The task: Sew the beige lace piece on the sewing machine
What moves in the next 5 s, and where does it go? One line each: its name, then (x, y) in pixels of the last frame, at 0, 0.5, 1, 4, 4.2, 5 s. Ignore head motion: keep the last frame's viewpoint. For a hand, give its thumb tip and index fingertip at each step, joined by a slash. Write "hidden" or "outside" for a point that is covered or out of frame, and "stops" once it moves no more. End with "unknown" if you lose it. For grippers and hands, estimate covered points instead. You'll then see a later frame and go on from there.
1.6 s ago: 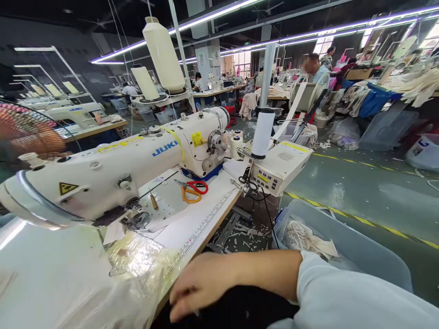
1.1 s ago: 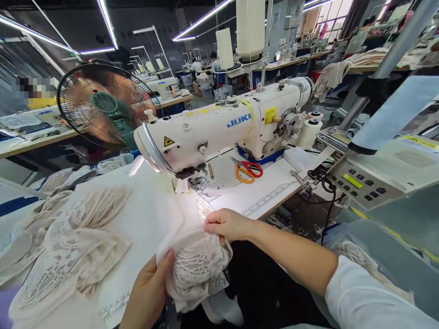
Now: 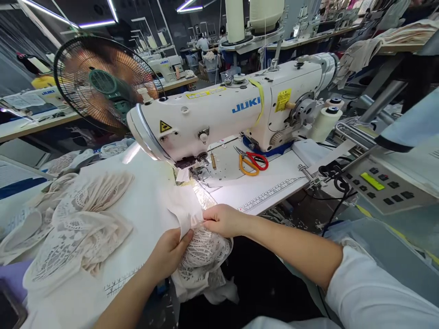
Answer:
beige lace bra piece: (202, 249) (224, 267) (219, 254) (184, 223) (179, 222) (176, 220)
left hand: (201, 230)/(189, 249) (208, 245)/(211, 237) (205, 234)/(213, 231) (193, 191)/(197, 195) unknown
right hand: (204, 226)/(214, 227) (228, 224)/(227, 224) (242, 296)/(215, 269) (198, 219)/(183, 224) (196, 217)/(184, 222) (186, 216)/(181, 222)

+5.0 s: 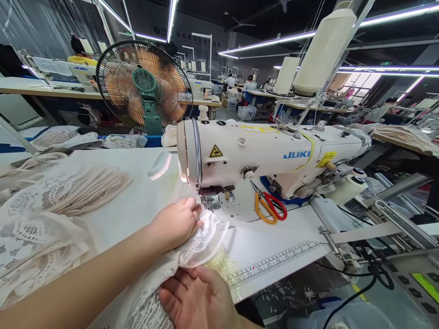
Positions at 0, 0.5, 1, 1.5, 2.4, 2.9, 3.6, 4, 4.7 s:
beige lace bra piece: (175, 260) (163, 258) (168, 239) (166, 227) (158, 223) (156, 215) (178, 258) (177, 256) (185, 260)
left hand: (201, 222)/(193, 218) (184, 235)/(195, 210) (200, 252)/(209, 245) (203, 242)/(211, 241) (194, 214)/(199, 214) unknown
right hand: (199, 265)/(186, 270) (221, 248)/(208, 226) (218, 237)/(219, 243) (215, 232)/(215, 237) (222, 235)/(211, 233) (219, 237)/(214, 240) (170, 310)/(168, 285) (192, 279)/(207, 296) (203, 266)/(220, 278)

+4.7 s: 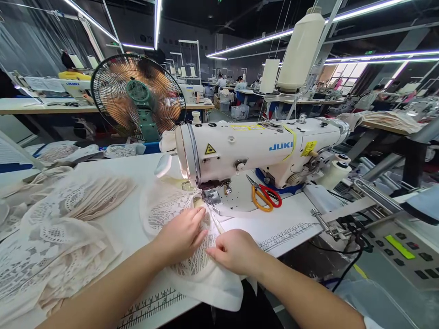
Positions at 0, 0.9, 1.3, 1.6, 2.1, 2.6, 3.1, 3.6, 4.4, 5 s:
beige lace bra piece: (192, 249) (193, 243) (193, 240) (195, 233) (192, 229) (191, 216) (192, 215) (194, 213) (188, 202) (182, 194)
left hand: (201, 229)/(205, 215) (206, 220)/(203, 206) (205, 217)/(202, 205) (198, 233)/(197, 216) (186, 246)/(188, 211) (182, 225)/(181, 196) (180, 210)/(178, 186) (179, 199)/(176, 184) (208, 254)/(213, 246) (196, 233)/(209, 232)
right hand: (209, 253)/(225, 261) (210, 241)/(226, 246) (206, 238)/(221, 242) (209, 243)/(215, 243) (216, 240)/(211, 233) (209, 229)/(204, 214) (209, 224)/(206, 213) (221, 230)/(213, 220) (230, 246)/(231, 248) (221, 229)/(223, 231)

